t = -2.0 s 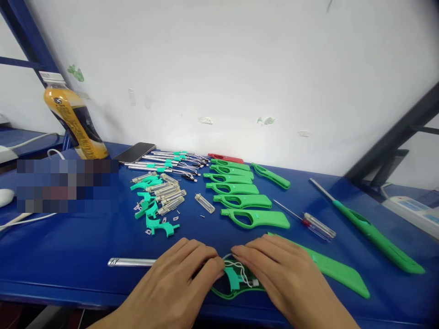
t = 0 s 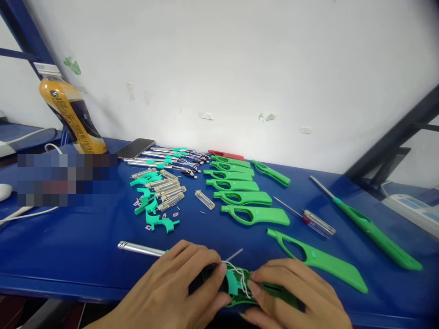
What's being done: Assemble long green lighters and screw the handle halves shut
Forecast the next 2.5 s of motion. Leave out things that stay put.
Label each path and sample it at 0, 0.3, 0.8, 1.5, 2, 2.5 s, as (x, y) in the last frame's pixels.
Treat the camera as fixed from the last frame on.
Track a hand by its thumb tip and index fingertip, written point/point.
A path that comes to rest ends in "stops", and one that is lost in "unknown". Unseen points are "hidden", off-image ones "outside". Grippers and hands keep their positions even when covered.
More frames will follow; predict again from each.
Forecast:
left hand: (224, 286)/(228, 279) (221, 281)/(228, 274) (216, 279)/(231, 261) (217, 277)/(230, 259) (218, 280)/(230, 265) (190, 258)/(209, 253)

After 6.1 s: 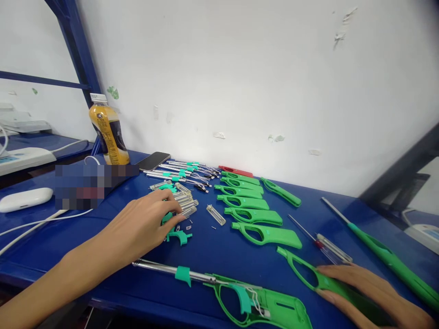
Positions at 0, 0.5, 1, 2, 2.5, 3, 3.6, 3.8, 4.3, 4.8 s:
clear gas tank: (188, 211) (190, 214) (228, 227) (263, 228) (258, 234) (252, 244) (253, 244) (253, 246) (252, 251) (249, 252)
small metal valve lever: (188, 228) (188, 228) hidden hidden (209, 208) (233, 230) (237, 234) (236, 236) (236, 243) (235, 249)
left hand: (183, 213)/(177, 219) (178, 212)/(179, 215) (214, 215)/(225, 222) (179, 221)/(185, 229) (199, 217)/(199, 225) (232, 225)/(234, 234) (238, 225)/(239, 240) (238, 228)/(238, 230) (240, 235)/(233, 234) (245, 244)/(219, 242)

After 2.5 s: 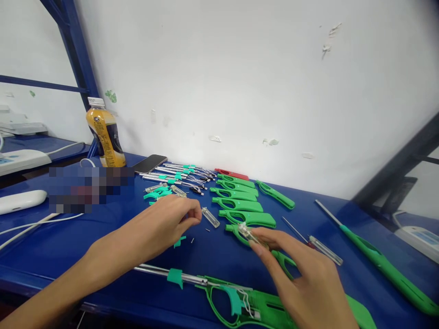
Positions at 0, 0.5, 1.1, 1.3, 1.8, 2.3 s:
clear gas tank: (250, 237) (243, 246) (245, 246) (244, 248) (243, 253) (241, 254)
small metal valve lever: (204, 210) (225, 233) (228, 236) (227, 239) (227, 245) (227, 251)
left hand: (193, 220)/(193, 228) (223, 227)/(226, 236) (229, 227)/(230, 242) (229, 230)/(230, 233) (231, 237)/(224, 236) (235, 246)/(210, 244)
right hand: (256, 243)/(248, 233) (249, 255)/(237, 241) (250, 255)/(238, 241) (249, 255)/(235, 243) (246, 259)/(236, 250) (262, 262)/(232, 251)

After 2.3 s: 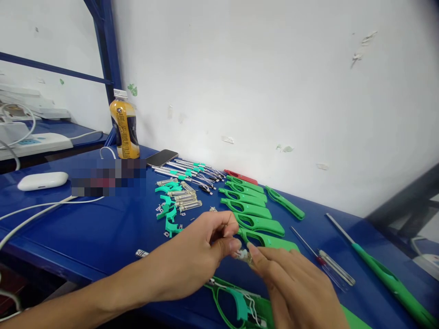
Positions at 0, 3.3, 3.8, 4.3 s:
long green lighter body with metal nozzle: (236, 298) (245, 301) stops
clear gas tank: (250, 258) hidden hidden (282, 299)
left hand: (249, 248)/(223, 243) (248, 290)/(250, 305) (246, 290)/(256, 299) (260, 294)/(260, 298)

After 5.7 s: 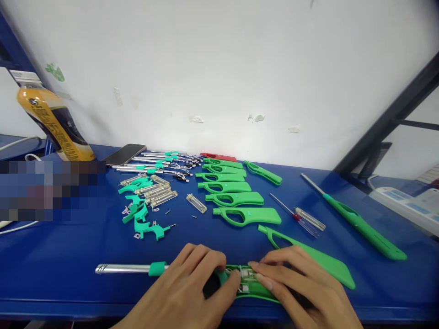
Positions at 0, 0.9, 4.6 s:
left hand: (210, 279)/(238, 273) (228, 284)/(232, 277) unknown

